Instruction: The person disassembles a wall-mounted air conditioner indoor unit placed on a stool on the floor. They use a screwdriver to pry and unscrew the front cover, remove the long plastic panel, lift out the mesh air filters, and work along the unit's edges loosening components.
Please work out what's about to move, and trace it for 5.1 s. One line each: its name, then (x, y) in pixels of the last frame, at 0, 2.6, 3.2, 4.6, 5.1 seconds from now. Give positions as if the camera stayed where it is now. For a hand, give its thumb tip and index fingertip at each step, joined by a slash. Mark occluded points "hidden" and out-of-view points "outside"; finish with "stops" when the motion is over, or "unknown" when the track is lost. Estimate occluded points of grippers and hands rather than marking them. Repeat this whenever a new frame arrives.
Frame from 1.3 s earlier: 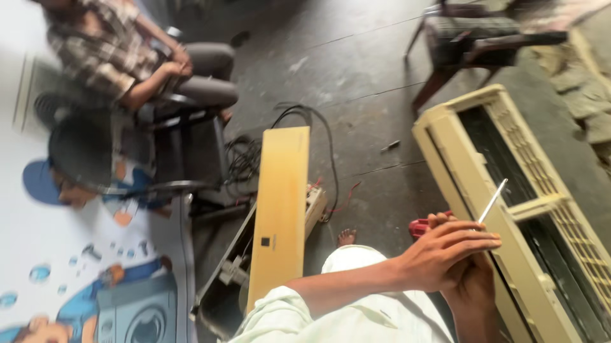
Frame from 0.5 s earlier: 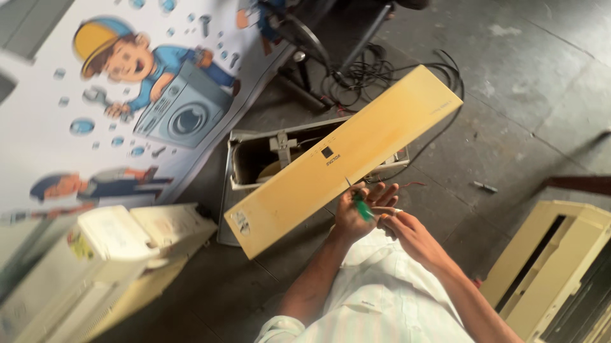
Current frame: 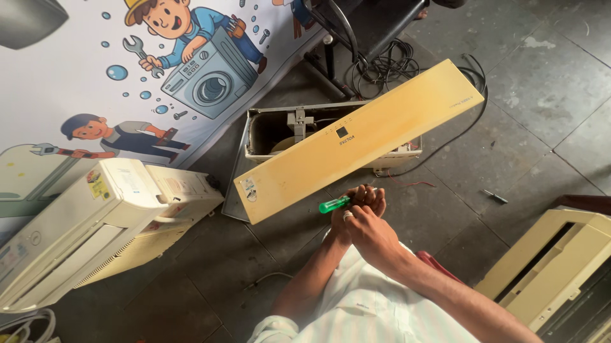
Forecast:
green-handled screwdriver: (346, 200) (333, 229) (440, 331) (362, 287) (327, 258)
long yellowed plastic front panel: (359, 139) (505, 298) outside outside (387, 293)
left hand: (351, 189)/(360, 189) (352, 241)/(334, 239) (461, 338)/(443, 341) (381, 292)/(377, 289) (348, 259)/(336, 260)
right hand: (354, 229)/(349, 219) outside outside outside outside

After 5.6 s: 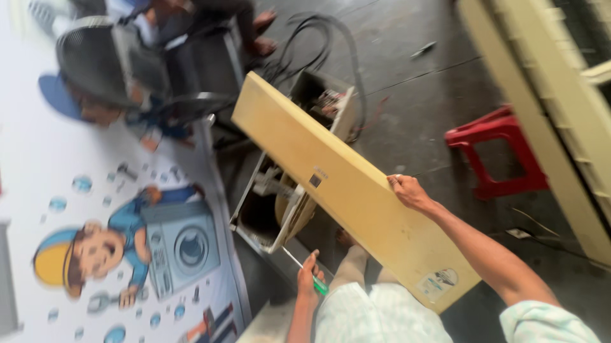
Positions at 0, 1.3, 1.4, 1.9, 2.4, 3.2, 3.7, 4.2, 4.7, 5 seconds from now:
green-handled screwdriver: (307, 273) (350, 319) (349, 313) (344, 291) (345, 235) (359, 225) (341, 180) (288, 169) (256, 180) (257, 180)
long yellowed plastic front panel: (344, 189) (328, 172) (324, 171) (319, 173) (318, 180) (358, 185) (373, 146) (338, 153) (298, 176) (298, 181)
left hand: (313, 254)/(318, 249) (356, 301)/(361, 299) (356, 297)/(361, 296) (352, 270)/(358, 271) (344, 220)/(349, 222) (366, 214)/(371, 216) (350, 175)/(351, 177) (293, 164)/(294, 166) (260, 176)/(260, 179) (260, 177)/(261, 178)
right hand: (387, 173)/(384, 174) (385, 164)/(388, 168) (387, 166)/(388, 166) (380, 171)/(386, 171) (385, 172)/(391, 184) (432, 181)/(433, 185) (407, 191)/(416, 187) (331, 206)/(345, 201) (288, 217)/(301, 219) (287, 222)/(301, 225)

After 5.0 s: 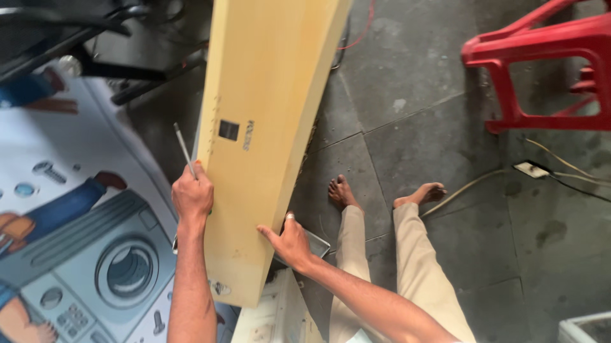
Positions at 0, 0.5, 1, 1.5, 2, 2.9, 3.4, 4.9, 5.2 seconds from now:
green-handled screwdriver: (192, 170) (200, 171) (330, 231) (574, 296) outside outside outside hidden hidden
long yellowed plastic front panel: (260, 135) (246, 131) outside stops
left hand: (196, 164)/(199, 162) (207, 168)/(199, 158) (341, 219)/(346, 221) (600, 301)/(589, 287) outside outside outside unknown
right hand: (260, 229)/(282, 223) (268, 234)/(287, 228) (377, 240)/(366, 238) (590, 285)/(552, 263) outside outside outside unknown

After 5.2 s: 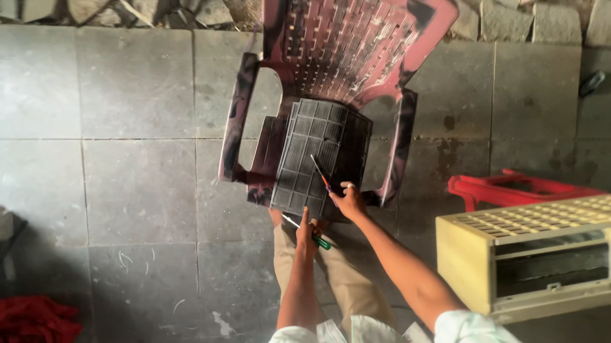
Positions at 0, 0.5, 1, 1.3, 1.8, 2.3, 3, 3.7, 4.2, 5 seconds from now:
green-handled screwdriver: (307, 232) (286, 269) hidden hidden hidden outside outside outside outside outside
black mesh air filter: (313, 159) (296, 194) (259, 267) (298, 208) (457, 243) outside outside outside outside outside
black mesh air filter: (339, 164) (312, 194) (278, 272) (320, 229) (492, 299) outside outside outside outside outside
small red-handled screwdriver: (323, 177) (347, 175) (324, 163) hidden hidden hidden hidden hidden hidden hidden
left hand: (305, 196)/(311, 219) (289, 239)/(287, 255) (267, 273)/(260, 289) (302, 246)/(291, 257) (422, 275)/(404, 272) outside outside outside outside outside
right hand: (321, 187)/(337, 175) (333, 183)/(344, 177) (322, 181)/(345, 176) (367, 235)/(362, 233) outside/(476, 342) outside outside outside outside outside

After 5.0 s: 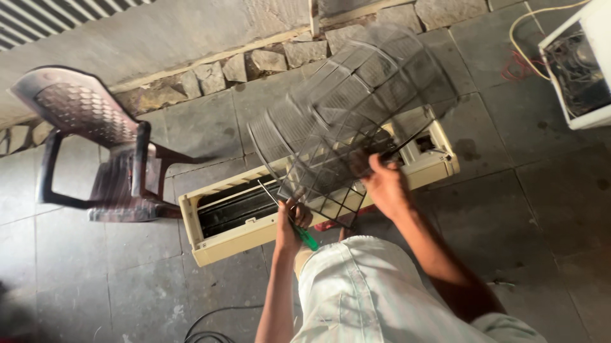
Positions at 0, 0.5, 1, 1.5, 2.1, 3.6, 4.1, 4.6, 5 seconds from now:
green-handled screwdriver: (288, 216) (265, 218) (277, 222) (282, 208) (273, 216) (198, 286) (130, 309) (133, 269) (155, 270)
black mesh air filter: (353, 119) (322, 136) (309, 129) (351, 145) (345, 163) (273, 204) (165, 234) (189, 207) (204, 206)
black mesh air filter: (339, 170) (339, 170) (339, 170) (339, 170) (339, 170) (339, 170) (339, 170) (340, 160) (365, 148)
left hand: (281, 196)/(300, 196) (262, 193)/(268, 212) (288, 206)/(290, 210) (277, 187)/(298, 186) (281, 195)/(292, 198) (211, 264)/(216, 270) (148, 289)/(152, 288) (154, 260)/(159, 260) (173, 260)/(179, 261)
right hand: (376, 158)/(375, 154) (331, 167)/(327, 165) (365, 143)/(359, 139) (396, 104)/(377, 102) (387, 119)/(384, 125) (347, 140)/(328, 153) (297, 194)/(289, 203) (320, 201)/(320, 204) (345, 187)/(340, 188)

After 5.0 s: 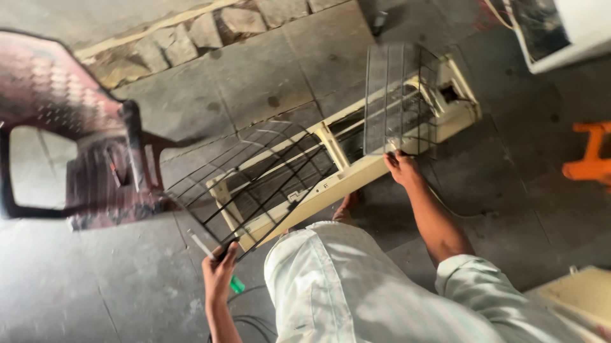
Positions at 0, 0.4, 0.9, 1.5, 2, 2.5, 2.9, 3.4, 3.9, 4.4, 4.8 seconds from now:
green-handled screwdriver: (216, 261) (245, 265) (256, 258) (252, 252) (237, 241) (238, 229) (228, 215) (250, 220) stops
black mesh air filter: (250, 183) (285, 193) (288, 190) (287, 189) (284, 187) (280, 178) stops
left hand: (233, 246)/(236, 246) (262, 246)/(264, 249) (262, 236)/(260, 240) (252, 228)/(247, 231) (238, 216)/(237, 222) (228, 208)/(226, 213) (232, 200)/(227, 204) (257, 212)/(251, 215) stops
right hand: (396, 140)/(389, 142) (375, 145)/(363, 155) (333, 155)/(330, 155) (326, 155)/(332, 148) (322, 153)/(326, 141) (324, 144)/(321, 135) (314, 142)/(316, 134) (310, 177)/(307, 173) (301, 167)/(304, 162) (285, 190)/(293, 181) (294, 177)/(294, 177)

